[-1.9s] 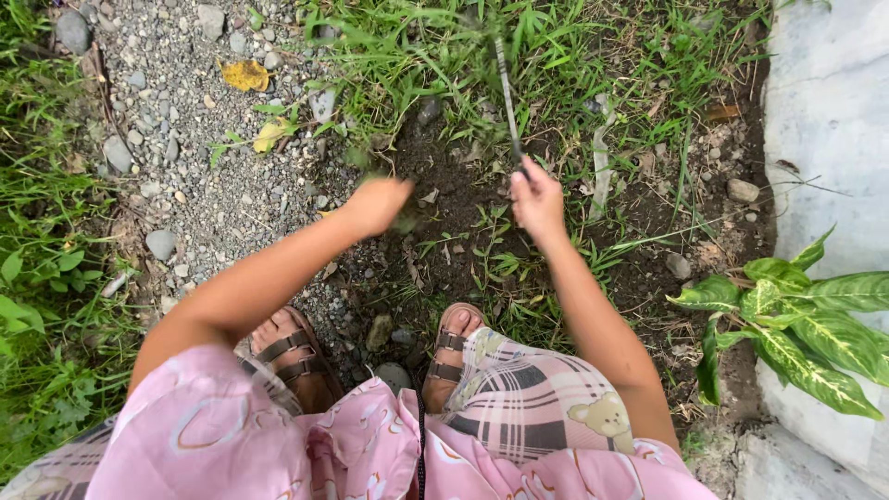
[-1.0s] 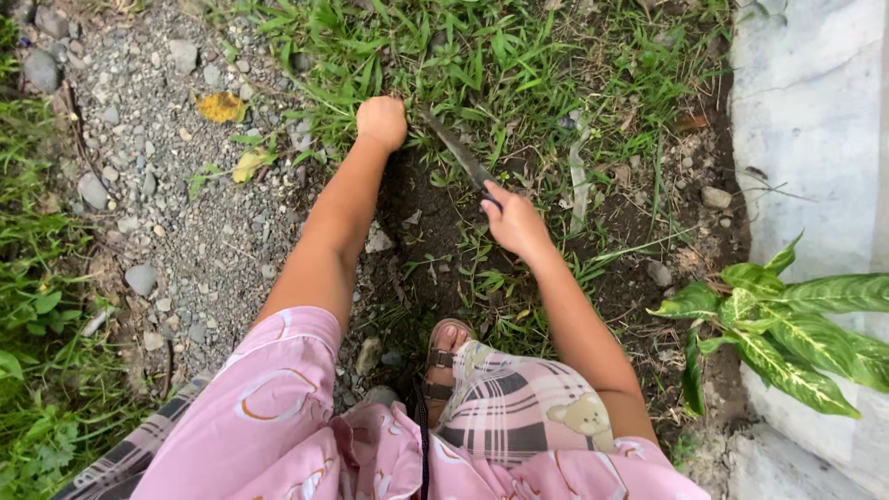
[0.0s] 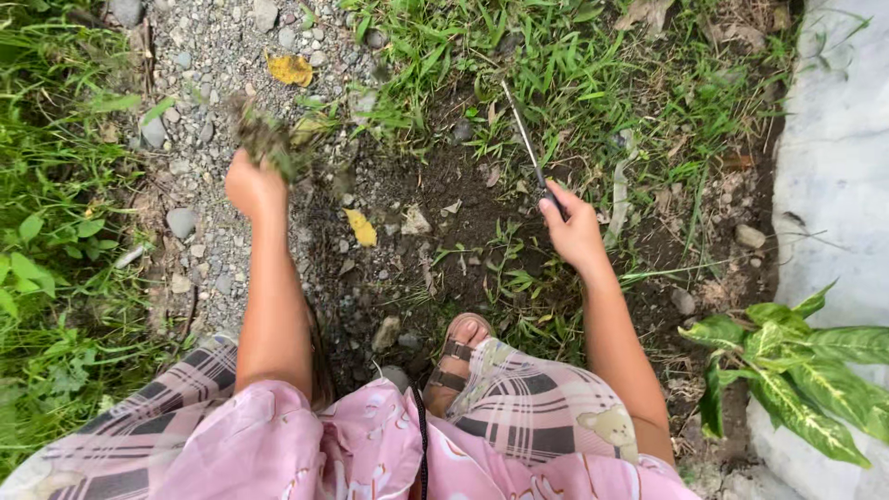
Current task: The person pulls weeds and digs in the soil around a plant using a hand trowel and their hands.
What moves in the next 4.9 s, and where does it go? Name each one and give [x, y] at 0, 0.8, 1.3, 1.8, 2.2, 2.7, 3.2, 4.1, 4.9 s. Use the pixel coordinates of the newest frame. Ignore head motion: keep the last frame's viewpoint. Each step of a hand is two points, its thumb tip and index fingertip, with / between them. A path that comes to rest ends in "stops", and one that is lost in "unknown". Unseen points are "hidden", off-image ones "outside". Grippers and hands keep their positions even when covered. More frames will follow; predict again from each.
knife with black handle: [528, 143] [541, 229] [679, 305] [569, 246] [676, 271] [605, 245] [621, 244] [679, 346] [625, 296]
pale strip of plastic: [620, 192] [620, 192] [620, 192] [620, 192] [675, 189] hidden hidden [748, 321] [791, 328]
left hand: [273, 158]/[261, 156] [527, 368]/[551, 351] [514, 222]/[519, 210] [496, 245]/[498, 249] [514, 212]/[535, 208] [512, 202]/[511, 202] [559, 211]/[572, 204] [554, 255]/[567, 240] [587, 233]/[617, 221]
right hand: [542, 202]/[545, 181] [546, 282]/[546, 273] [647, 325]/[645, 323] [581, 287]/[575, 279] [654, 310]/[649, 302] [606, 295]/[607, 283] [618, 295]/[617, 287] [633, 362]/[660, 360] [601, 342]/[617, 327]

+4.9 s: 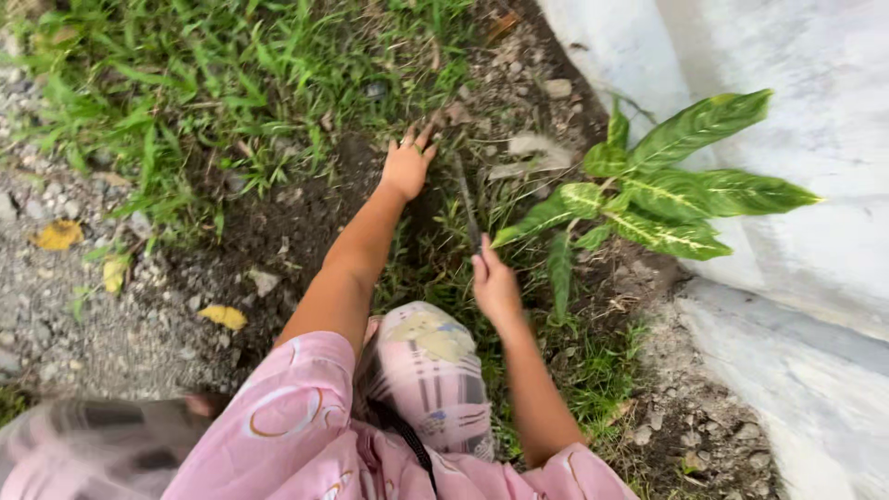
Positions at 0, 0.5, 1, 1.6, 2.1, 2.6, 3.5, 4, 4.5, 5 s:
knife with black handle: [468, 206] [481, 187] [488, 200] [476, 190] [464, 196] [465, 195] [511, 197] [514, 205] [504, 203] [528, 151]
small tuft of grass: [417, 128] [417, 124] [418, 222] hidden hidden hidden hidden hidden hidden hidden
small tuft of grass: hidden hidden hidden [391, 91] [385, 88] [405, 186] hidden hidden hidden hidden
left hand: [422, 172]/[437, 142] [420, 149]/[427, 137] [418, 258]/[425, 251] [393, 131]/[411, 111] [396, 117]/[394, 107] [376, 199]/[371, 201] [472, 125]/[484, 114] [461, 290]/[465, 286] [418, 152]/[417, 155] [434, 172]/[450, 162]
right hand: [476, 258]/[484, 234] [480, 243]/[494, 219] [489, 255]/[498, 233] [474, 253]/[485, 230] [464, 252]/[474, 227] [467, 253]/[477, 230] [498, 262]/[514, 241] [503, 266]/[514, 248] [494, 266]/[505, 243] [511, 206]/[528, 187]

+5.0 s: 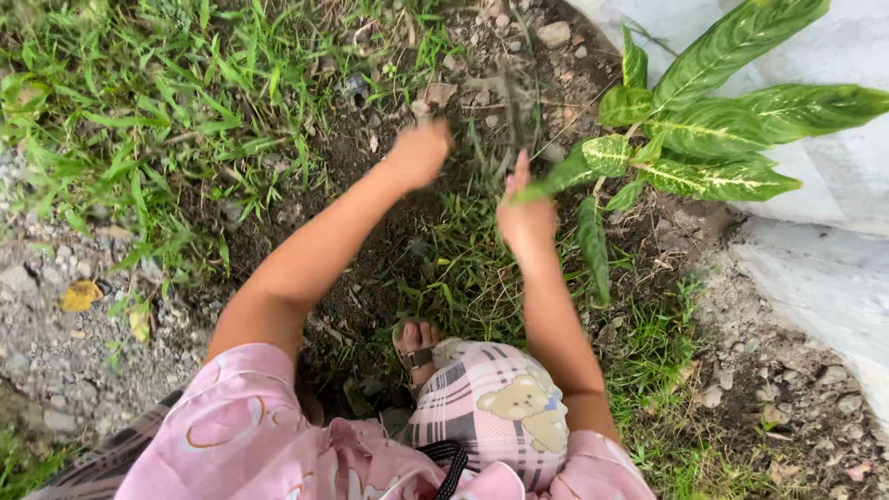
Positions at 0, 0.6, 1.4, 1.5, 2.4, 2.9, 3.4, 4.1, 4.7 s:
knife with black handle: [515, 118] [499, 124] [448, 124] [448, 109] [503, 170] [489, 162] [492, 161] [491, 163] [475, 164]
tuft of thin weeds: hidden [414, 25] [393, 41] [397, 45] hidden hidden hidden hidden hidden
left hand: [425, 161]/[440, 147] [419, 59]/[420, 48] [403, 86]/[401, 84] [406, 93]/[404, 90] [424, 123]/[418, 108] [423, 149]/[429, 148] [446, 63]/[450, 37] [439, 167]/[438, 167] [338, 238]/[338, 229]
right hand: [508, 181]/[524, 157] [491, 186]/[495, 157] [449, 173]/[443, 145] [450, 155]/[443, 129] [514, 212]/[511, 209] [480, 209]/[477, 205] [483, 209]/[480, 204] [487, 204]/[484, 203] [485, 194]/[488, 194]

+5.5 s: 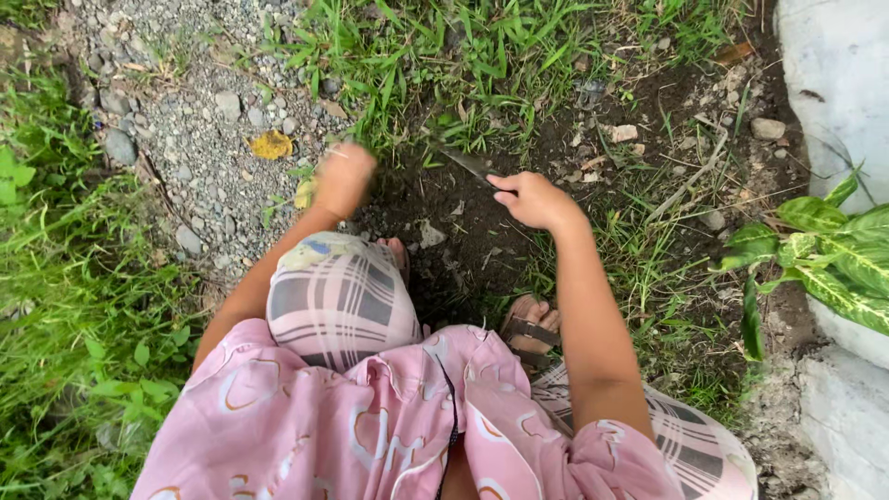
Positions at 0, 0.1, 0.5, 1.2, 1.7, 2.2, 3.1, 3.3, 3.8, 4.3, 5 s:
knife with black handle: [469, 165] [481, 163] [478, 177] [504, 124] [434, 194] [485, 153] [434, 209] [446, 197] [412, 158] [453, 175] [407, 139]
clump of leafy weeds: hidden hidden hidden hidden hidden [373, 144] [380, 128] [385, 130] [376, 127] [401, 138] [321, 65]
left hand: [363, 176]/[366, 172] [407, 192]/[415, 189] [422, 159]/[420, 145] [494, 228]/[503, 223] [317, 119]/[313, 110] [399, 198]/[407, 188] [377, 151]/[379, 143] [378, 145]/[385, 134] [369, 124]/[361, 127] [373, 149]/[382, 138] [290, 73]/[291, 66]
right hand: [494, 198]/[484, 178] [508, 198]/[497, 179] [505, 212]/[494, 195] [528, 175]/[518, 150] [462, 223]/[458, 206] [505, 197]/[501, 182] [446, 255]/[442, 232] [472, 254]/[457, 224] [406, 179]/[403, 162] [481, 204]/[473, 187] [434, 175]/[426, 158]

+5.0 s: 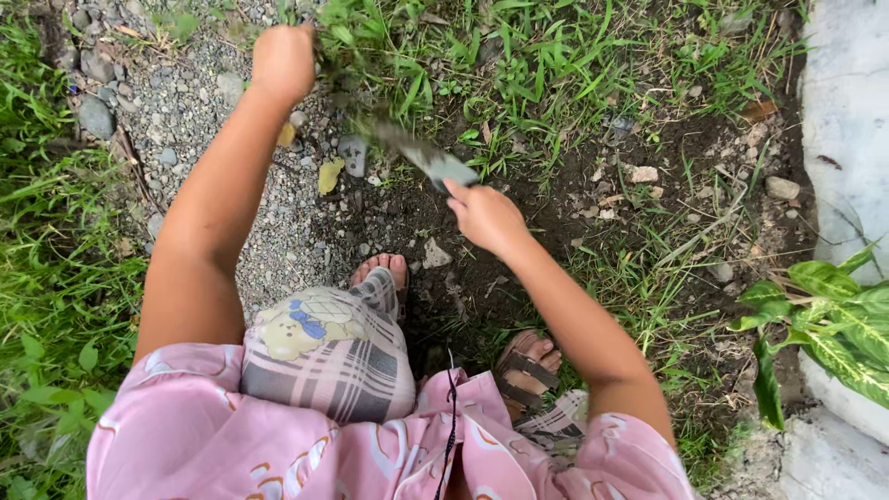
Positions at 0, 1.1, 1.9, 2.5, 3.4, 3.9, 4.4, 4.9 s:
knife with black handle: [428, 158] [470, 219] [460, 232] [623, 224] [506, 222] [487, 172] [526, 209] [482, 200]
clump of weeds with roots: hidden hidden hidden hidden hidden [419, 115] [426, 92] [417, 106]
left hand: [305, 59]/[306, 50] [391, 199]/[391, 195] [368, 158]/[372, 155] [468, 201]/[483, 190] [433, 165]/[429, 160] [391, 101]/[384, 103] [436, 138]/[430, 131] [416, 123]/[412, 122]
right hand: [452, 202]/[445, 181] [500, 260]/[489, 242] [495, 269]/[484, 251] [645, 280]/[642, 257] [522, 275]/[518, 253] [488, 214]/[488, 194] [537, 252]/[532, 230] [499, 242]/[492, 224]

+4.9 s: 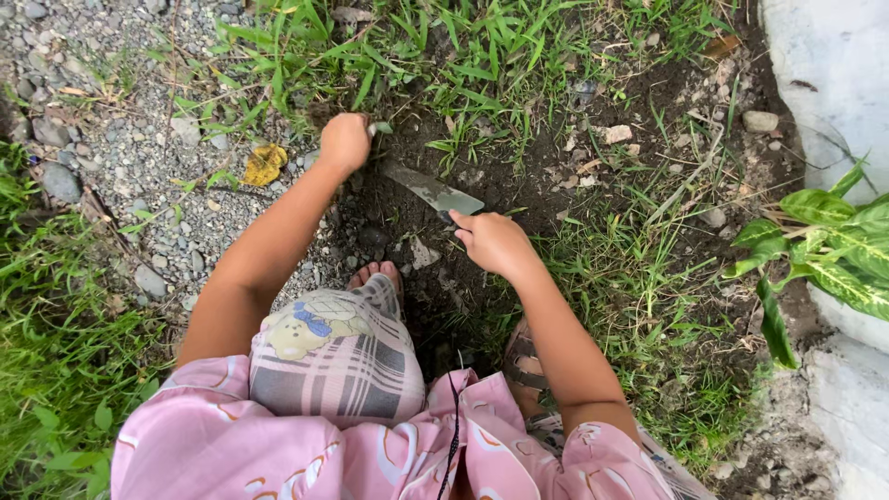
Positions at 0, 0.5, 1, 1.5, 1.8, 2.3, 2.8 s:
knife with black handle: [435, 193] [491, 156] [573, 169] [506, 222] [491, 189] [605, 143] [521, 222]
clump of weeds with roots: [364, 114] [238, 56] [496, 252] hidden hidden hidden hidden
tuft of leafy grass: hidden hidden hidden hidden hidden [424, 99] [437, 119]
left hand: [365, 130]/[362, 130] [296, 89]/[285, 96] [457, 236]/[473, 225] [445, 153]/[452, 148] [431, 155]/[439, 149] [401, 119]/[397, 103] [407, 137]/[405, 141]
right hand: [458, 232]/[451, 215] [509, 210]/[504, 187] [585, 232]/[586, 203] [513, 272]/[513, 249] [485, 237]/[491, 214] [599, 208]/[601, 182] [548, 267]/[539, 243]

